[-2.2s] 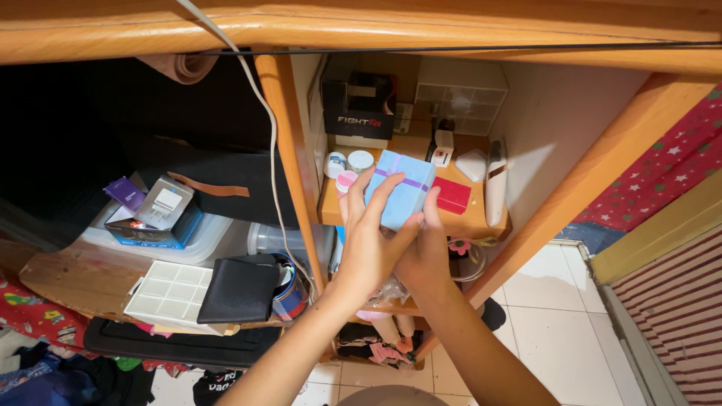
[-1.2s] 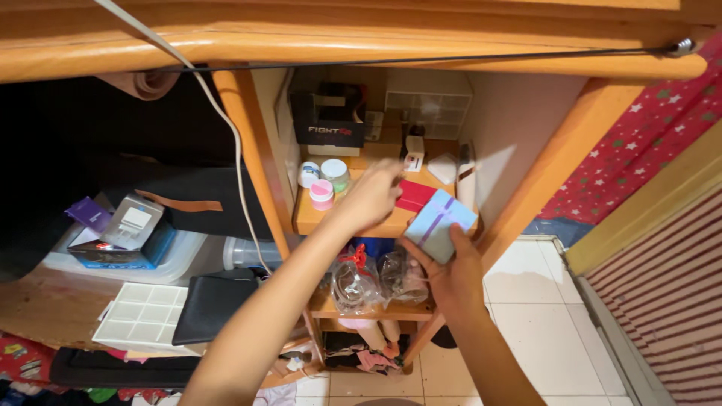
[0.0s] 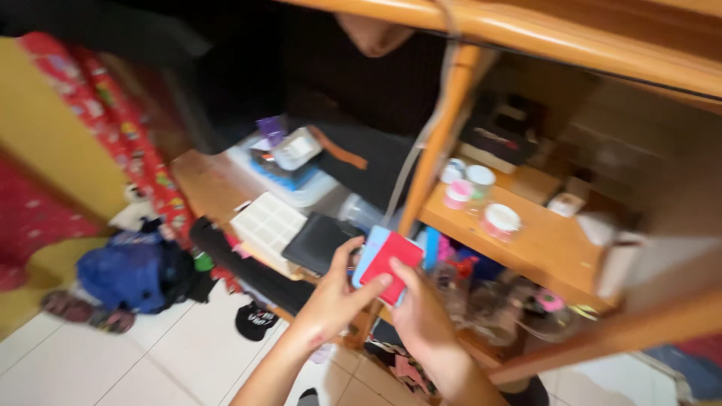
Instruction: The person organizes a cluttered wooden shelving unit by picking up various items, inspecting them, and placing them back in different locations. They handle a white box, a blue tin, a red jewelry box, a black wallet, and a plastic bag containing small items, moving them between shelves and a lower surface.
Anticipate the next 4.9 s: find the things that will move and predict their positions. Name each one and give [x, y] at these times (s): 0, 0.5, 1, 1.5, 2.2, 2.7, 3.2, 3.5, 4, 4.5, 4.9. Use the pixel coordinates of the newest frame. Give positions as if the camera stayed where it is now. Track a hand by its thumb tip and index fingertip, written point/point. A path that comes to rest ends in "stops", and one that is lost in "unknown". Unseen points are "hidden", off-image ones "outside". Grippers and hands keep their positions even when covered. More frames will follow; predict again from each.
light blue gift box with purple ribbon: [371, 255] [245, 220] [251, 224] [251, 224] [251, 224] [251, 224] [251, 224] [251, 224] [251, 224] [251, 224] hidden
red jewelry box: [393, 266] [259, 215] [267, 215] [267, 215] [267, 215] [267, 215] [267, 215] [267, 215] [267, 215] [267, 215] hidden
black carton with gold trim: hidden hidden hidden hidden hidden [603, 183] [609, 206] [599, 205] [585, 157] [569, 100] [569, 100]
white microphone manual: [509, 98] [509, 98] [509, 98] [509, 98] [509, 98] [509, 98] [515, 123] [518, 139] [524, 168] [476, 169] [423, 220]
left hand: [387, 281]/[358, 240] [261, 215]/[243, 223] [258, 217]/[239, 222] [333, 235]/[329, 215] [519, 119]/[510, 83] [559, 264]/[582, 253] [517, 153]/[492, 128] [480, 149]/[480, 146] [532, 155]/[506, 109] [477, 186]/[450, 149] [321, 201]/[323, 170]
right hand: [402, 263]/[393, 257] [318, 229]/[313, 228] [318, 222]/[313, 218] [374, 238]/[361, 229] [567, 218]/[564, 204] [586, 208]/[551, 208] [616, 208]/[585, 199] [602, 208]/[578, 203] [567, 100]/[566, 92] [469, 260]/[484, 203] [548, 246]/[533, 248]

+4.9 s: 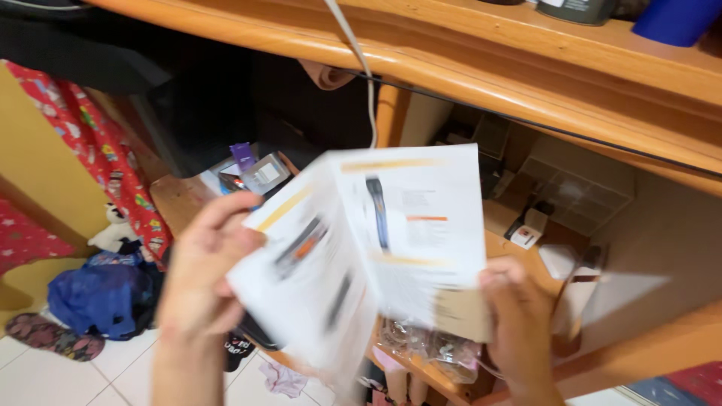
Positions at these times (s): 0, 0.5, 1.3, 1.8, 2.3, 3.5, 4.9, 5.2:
white microphone manual: [361, 248] [283, 275] [169, 240] [161, 213] [67, 123] outside hidden hidden
left hand: [248, 230]/[256, 200] [148, 237]/[157, 221] outside/[56, 198] [148, 233]/[157, 222] [42, 158]/[32, 139] outside [506, 187]/[479, 141] [493, 164]/[499, 122]
right hand: [488, 273]/[475, 276] [417, 258]/[409, 250] [304, 234]/[299, 231] [215, 212]/[202, 216] [83, 136]/[83, 113] unknown

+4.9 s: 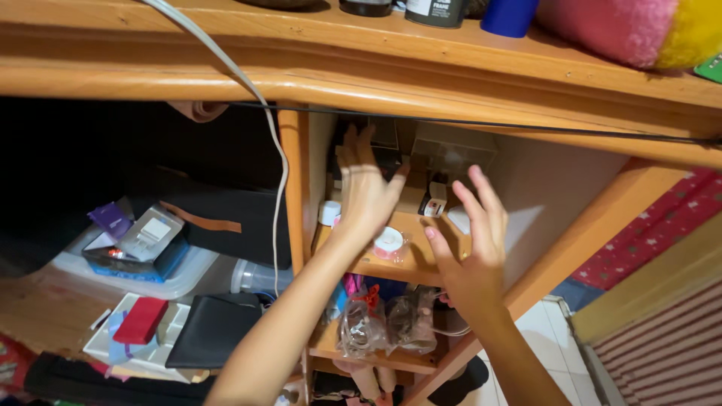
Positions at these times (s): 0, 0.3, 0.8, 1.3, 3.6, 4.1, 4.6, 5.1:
light blue gift box with purple ribbon: [122, 338] [122, 338] [122, 338] [122, 338] [67, 312] [60, 324] stops
red jewelry box: [140, 320] [140, 320] [140, 320] [140, 320] [73, 298] [69, 310] stops
white nine-drawer organizer: [141, 336] [141, 336] [141, 336] [141, 336] [141, 336] [141, 326] [68, 345] [343, 304]
left hand: [409, 169]/[374, 134] [390, 150]/[383, 111] [367, 131]/[357, 101] [359, 270]/[378, 250] [87, 312]/[77, 320] [120, 335]/[109, 355] [24, 368]/[2, 378] [292, 341]/[229, 300]
right hand: [433, 226]/[457, 184] [429, 217]/[443, 188] [367, 181]/[366, 175] [406, 154]/[412, 136] [259, 315]/[260, 318] [242, 341]/[244, 340] [255, 337]/[252, 336] [412, 328]/[418, 295]

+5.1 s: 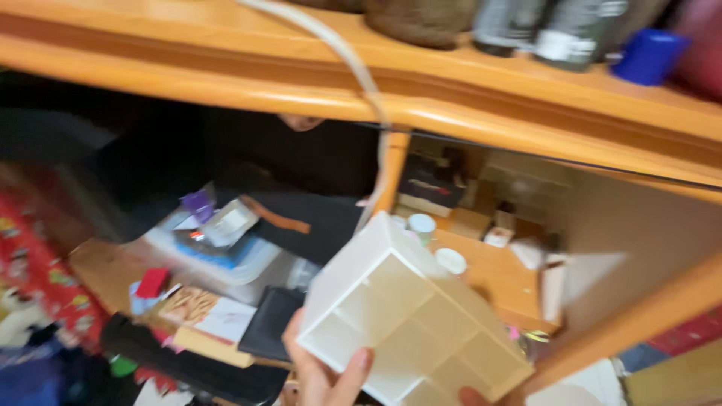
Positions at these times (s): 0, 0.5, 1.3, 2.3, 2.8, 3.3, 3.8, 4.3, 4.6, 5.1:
white nine-drawer organizer: [406, 321] [519, 240] [524, 185] [518, 167] [517, 171] [548, 165] [559, 190] stops
small white carton with black flap: hidden hidden [489, 231] [489, 231] [489, 231] [489, 231] [497, 244] [522, 203] [515, 233] [507, 271]
left hand: [361, 348]/[307, 299] [477, 250]/[455, 217] [509, 158]/[506, 149] [496, 154]/[495, 148] [454, 142]/[454, 138] [480, 149]/[492, 137] [497, 237]/[509, 221] [523, 203]/[529, 189] [522, 217]/[519, 203] [515, 235]/[514, 236]
right hand: [466, 358]/[472, 325] [559, 283]/[604, 258] [557, 193]/[584, 170] [525, 186]/[531, 168] [513, 175]/[522, 155] [539, 228]/[545, 212] [544, 355]/[534, 359] [534, 358]/[520, 366] [551, 368]/[539, 367] [536, 361]/[522, 362]

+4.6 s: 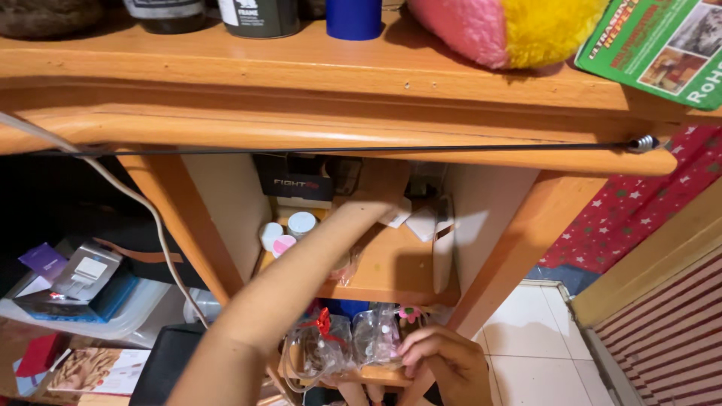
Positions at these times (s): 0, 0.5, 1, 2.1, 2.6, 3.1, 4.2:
small white carton with black flap: [397, 213] [398, 255] [398, 255] [398, 255] [398, 255] [392, 255] [391, 252]
white trimmer with rose-gold band: [443, 244] [443, 244] [443, 244] [443, 244] [443, 244] [443, 244] [416, 239]
left hand: [401, 194]/[397, 180] [404, 214]/[405, 214] [428, 183]/[426, 171] [428, 232]/[427, 219] [419, 194]/[419, 189] [357, 162]/[343, 129] [376, 131]/[376, 114]
right hand: [428, 358]/[412, 363] [419, 352]/[400, 358] [406, 361]/[393, 371] [413, 332]/[398, 331] [394, 307]/[407, 268] [369, 316]/[369, 284] [421, 261]/[419, 260]

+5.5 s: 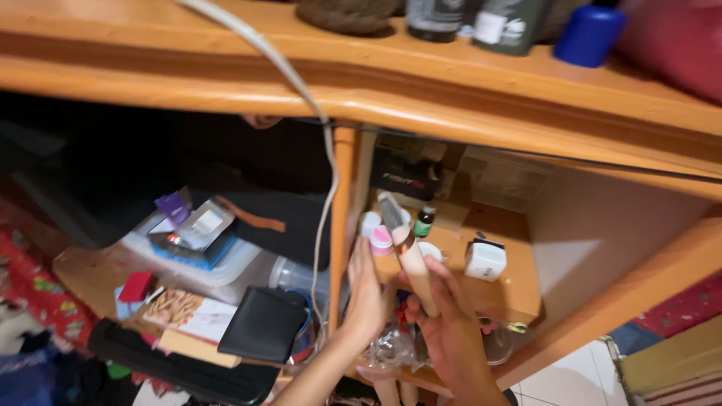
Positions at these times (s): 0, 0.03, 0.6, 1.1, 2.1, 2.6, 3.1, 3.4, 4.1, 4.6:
white trimmer with rose-gold band: [406, 250] [403, 249] [396, 249] [368, 248] [363, 249] [363, 249] [363, 249] [363, 249] hidden hidden
pink jar with white lid: [429, 253] [429, 253] [429, 253] [429, 253] [429, 253] [425, 257] [425, 244] [386, 211] [377, 210] hidden
left hand: [392, 274]/[367, 234] [393, 269]/[365, 229] [405, 234]/[371, 207] [377, 291]/[374, 268] [366, 281]/[374, 274] [398, 256]/[399, 239] [379, 325]/[395, 307] [376, 369]/[389, 354] [236, 333]/[238, 335] [220, 320]/[220, 330]
right hand: [441, 281]/[428, 261] [436, 278]/[423, 258] [422, 274]/[414, 253] [380, 258]/[378, 242] [403, 265]/[404, 246] [425, 269]/[422, 255] [411, 251]/[427, 243] [381, 219]/[391, 208] [332, 328]/[323, 331] [254, 328]/[244, 330]

